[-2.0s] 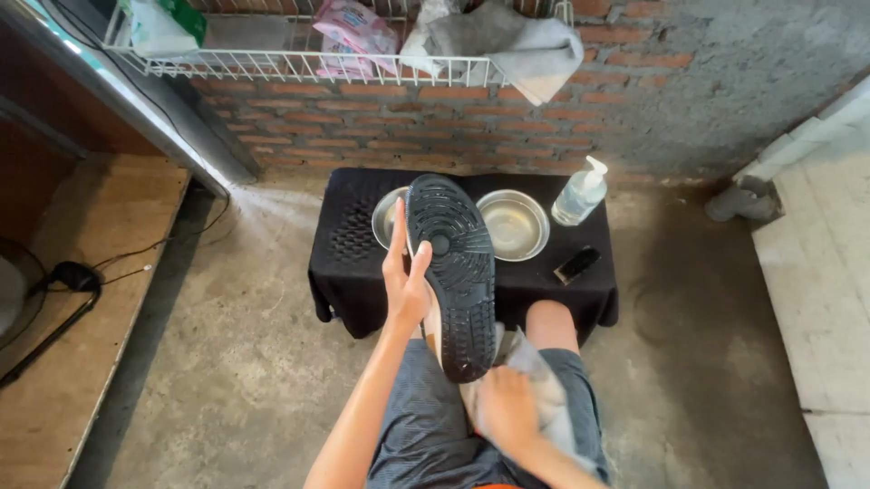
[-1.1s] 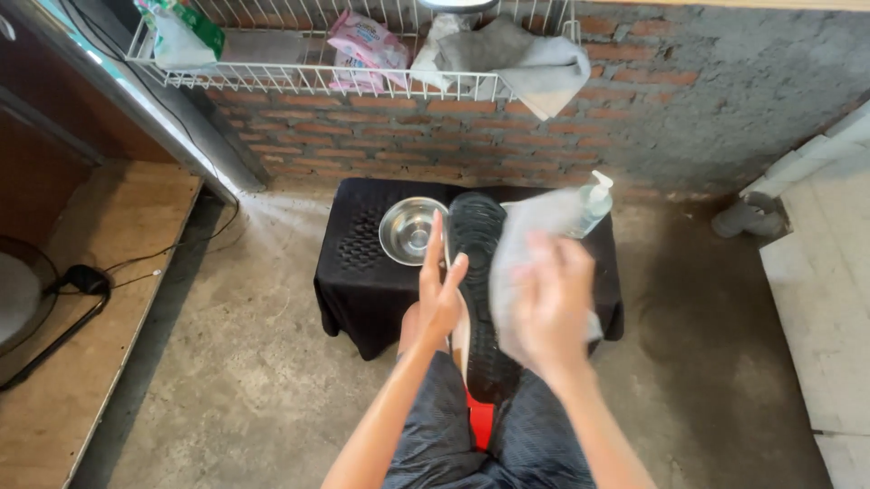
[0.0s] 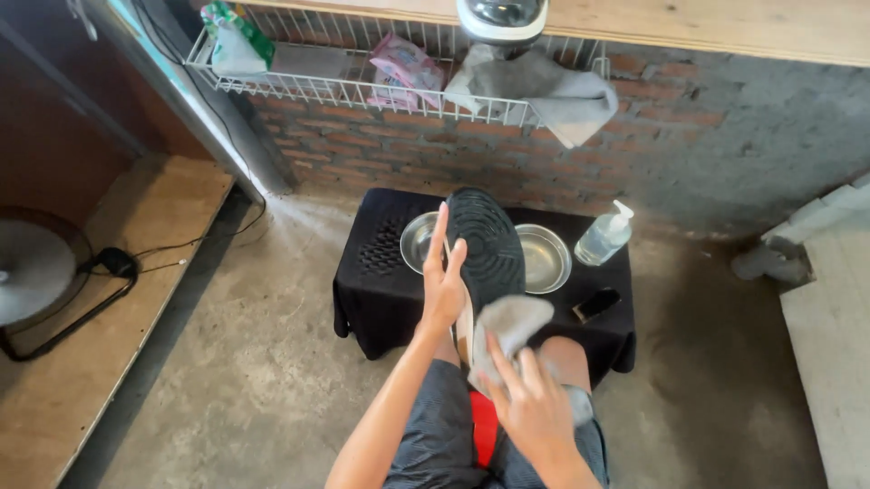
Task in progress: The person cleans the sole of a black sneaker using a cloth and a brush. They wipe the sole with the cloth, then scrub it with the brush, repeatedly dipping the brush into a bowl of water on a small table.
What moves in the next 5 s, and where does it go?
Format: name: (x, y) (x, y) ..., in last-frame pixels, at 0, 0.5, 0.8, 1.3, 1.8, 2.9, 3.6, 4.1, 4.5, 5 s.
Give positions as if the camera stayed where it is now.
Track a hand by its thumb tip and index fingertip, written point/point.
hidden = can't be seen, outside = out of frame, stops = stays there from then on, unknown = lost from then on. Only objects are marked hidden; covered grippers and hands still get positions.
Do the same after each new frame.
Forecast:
black sneaker: (485, 274) (496, 258) (475, 287) (505, 342) (514, 356) (505, 378) (486, 399) (454, 384) (485, 392) (471, 326)
grey cloth: (514, 342) (523, 323) (545, 394) (531, 255) (547, 230) (582, 360) (541, 369) (477, 338) (560, 377) (526, 403)
left hand: (460, 242)/(444, 206) (477, 249)/(462, 212) (444, 241)/(428, 205) (498, 279)/(479, 229) (509, 307)/(496, 259) (484, 374)/(466, 331) (466, 353)/(462, 310) (422, 333)/(413, 295) (454, 346)/(444, 305) (439, 279)/(429, 241)
right hand: (481, 373)/(490, 335) (478, 332)/(493, 291) (533, 418)/(523, 413) (536, 270)/(518, 242) (528, 263)/(532, 230) (594, 312)/(590, 339) (551, 342)/(554, 335) (482, 367)/(477, 342) (582, 361)/(571, 328) (532, 421)/(504, 396)

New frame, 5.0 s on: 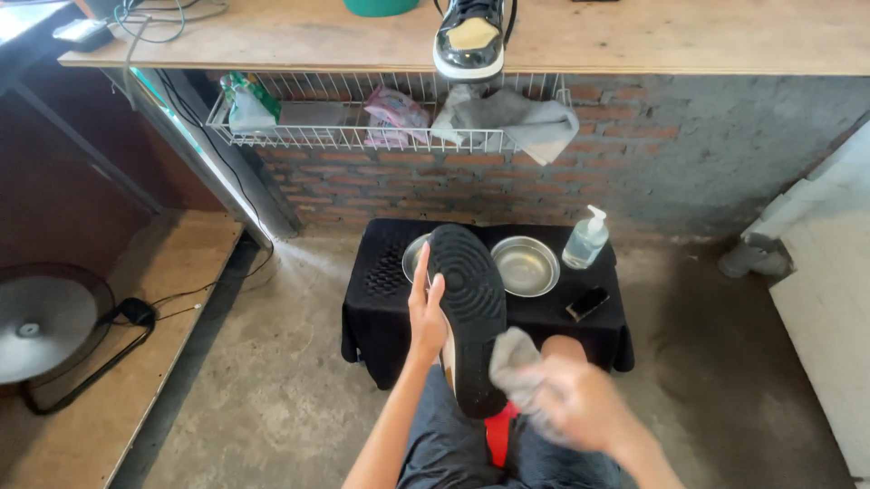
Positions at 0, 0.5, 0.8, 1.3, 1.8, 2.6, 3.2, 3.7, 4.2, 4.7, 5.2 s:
black sneaker: (470, 316) (466, 283) (455, 281) (460, 276) (469, 258) (486, 284) (502, 305) (510, 315) (504, 326) (500, 318) (474, 314)
grey cloth: (523, 374) (507, 346) (559, 395) (528, 369) (505, 284) (525, 330) (553, 427) stops
left hand: (438, 277)/(426, 246) (429, 250)/(413, 221) (410, 241)/(391, 211) (425, 241)/(404, 210) (457, 246)/(440, 213) (460, 260)/(443, 228) (499, 327)/(450, 306) (512, 359)/(479, 273) (513, 384)/(484, 278) (496, 323)/(478, 287) (468, 311)/(428, 271)
right hand: (533, 394)/(506, 376) (506, 391)/(488, 354) (585, 369)/(567, 339) (534, 405)/(520, 375) (471, 325)/(485, 278) (508, 363)/(512, 349) (486, 353)/(559, 271) (497, 358)/(521, 274) (499, 374)/(509, 286) (486, 347)/(519, 282) (563, 321)/(616, 283)

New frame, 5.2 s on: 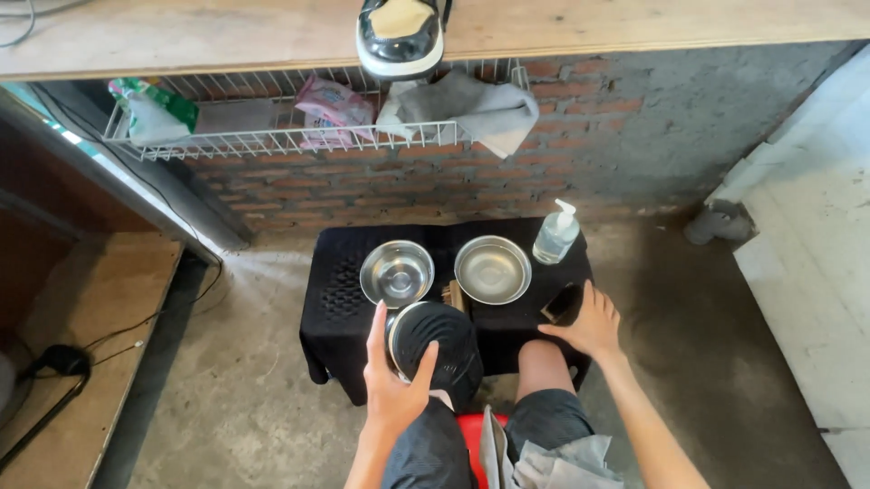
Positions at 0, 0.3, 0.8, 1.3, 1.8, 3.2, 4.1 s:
black sneaker: (438, 352) (440, 352) (443, 351) (445, 353) (442, 350) (464, 319) (470, 338)
dark scrubbing brush: (561, 303) (565, 303) (504, 262) (488, 259) (494, 256) (485, 276) (478, 279)
left hand: (431, 349)/(380, 307) (434, 348)/(386, 306) (441, 347)/(394, 306) (445, 351)/(407, 310) (440, 342)/(403, 301) (474, 308)/(454, 263) (481, 320)/(459, 275)
right hand: (539, 327)/(590, 278) (547, 320)/(584, 289) (490, 281)/(519, 236) (473, 265)/(505, 228) (479, 264)/(517, 227) (467, 290)/(502, 230) (464, 294)/(496, 234)

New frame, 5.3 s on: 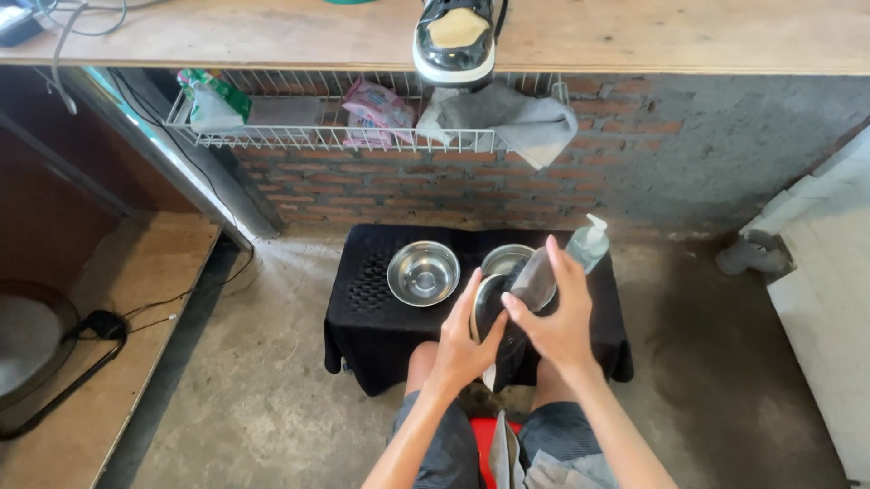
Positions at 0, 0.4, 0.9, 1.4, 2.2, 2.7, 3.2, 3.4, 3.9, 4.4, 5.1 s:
black sneaker: (498, 326) (499, 338) (500, 333) (503, 341) (497, 335) (499, 351) (497, 348) (500, 337) (501, 355) (502, 360) (507, 343)
dark scrubbing brush: (533, 278) (518, 290) (527, 278) (498, 307) (526, 273) (502, 299) (493, 293) (533, 260) (498, 294) (492, 331) (524, 278)
left hand: (503, 317)/(476, 269) (499, 327)/(484, 274) (505, 325)/(481, 279) (506, 326)/(481, 284) (502, 323)/(476, 280) (496, 325)/(478, 277) (489, 316)/(479, 267) (503, 322)/(479, 269) (494, 321)/(484, 274) (509, 351)/(485, 280) (513, 330)/(490, 286)
right hand: (505, 299)/(551, 241) (487, 309)/(538, 247) (508, 288)/(544, 241) (476, 332)/(515, 269) (510, 289)/(542, 237) (482, 321)/(515, 253) (472, 319)/(508, 247) (516, 277)/(549, 225) (480, 316)/(506, 243) (473, 370)/(482, 289) (511, 291)/(534, 240)

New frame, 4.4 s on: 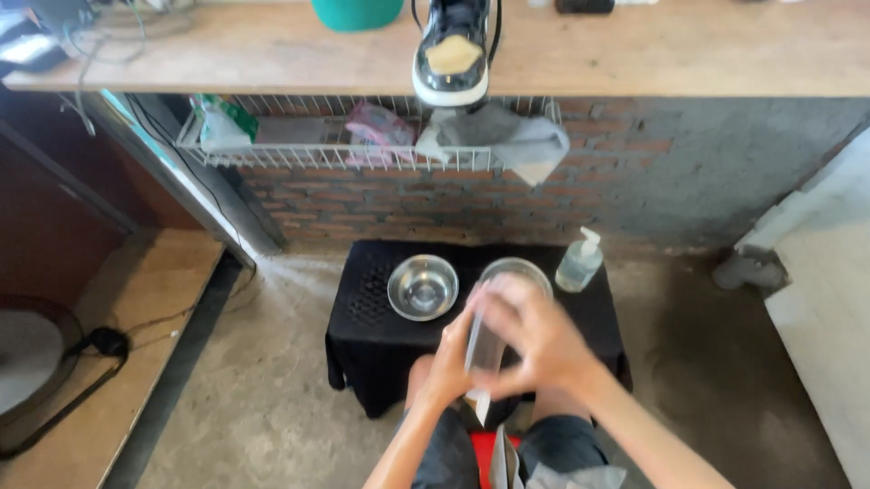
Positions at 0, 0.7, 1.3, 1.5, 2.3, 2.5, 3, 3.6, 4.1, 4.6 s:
black sneaker: (498, 369) (503, 352) (488, 335) (492, 342) (496, 345) (490, 366) (492, 371) (499, 357) (503, 347) (498, 345)
dark scrubbing brush: (487, 340) (517, 289) (540, 294) (523, 293) (531, 293) (498, 324) (515, 312) (535, 293) (549, 298) (522, 313)
left hand: (504, 361)/(481, 291) (508, 340)/(485, 297) (490, 331)/(466, 285) (496, 334)/(472, 291) (507, 335)/(481, 279) (509, 350)/(485, 276) (511, 360)/(493, 283) (518, 345)/(496, 283) (513, 339)/(484, 287) (503, 335)/(475, 286)
right hand: (469, 378)/(477, 299) (505, 301)/(526, 252) (523, 293)/(544, 270) (516, 297)/(536, 264) (512, 309)/(544, 255) (472, 364)/(506, 281) (501, 359)/(514, 262) (519, 313)/(544, 249) (538, 306)/(563, 266) (507, 326)/(546, 281)

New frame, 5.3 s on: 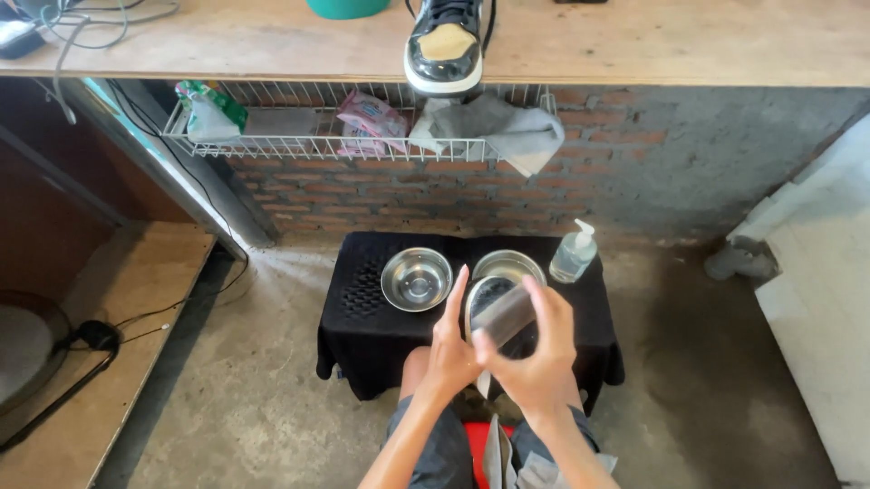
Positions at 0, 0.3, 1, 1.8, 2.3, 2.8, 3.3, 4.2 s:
black sneaker: (498, 333) (481, 335) (498, 320) (502, 322) (504, 356) (497, 373) (483, 370) (491, 378)
dark scrubbing brush: (506, 314) (547, 319) (526, 349) (511, 354) (508, 350) (509, 288) (463, 375) (502, 288)
left hand: (486, 332)/(462, 270) (476, 296)/(431, 244) (513, 304)/(462, 235) (492, 365)/(466, 304) (505, 389)/(483, 323) (489, 405)/(468, 339) (477, 407)/(458, 345) (481, 403)/(459, 341)
right hand: (482, 331)/(527, 282) (543, 330)/(559, 292) (481, 350)/(541, 321) (484, 377)/(538, 310) (501, 388)/(488, 314) (491, 317)/(499, 243) (466, 424)/(428, 353) (486, 316)/(488, 241)

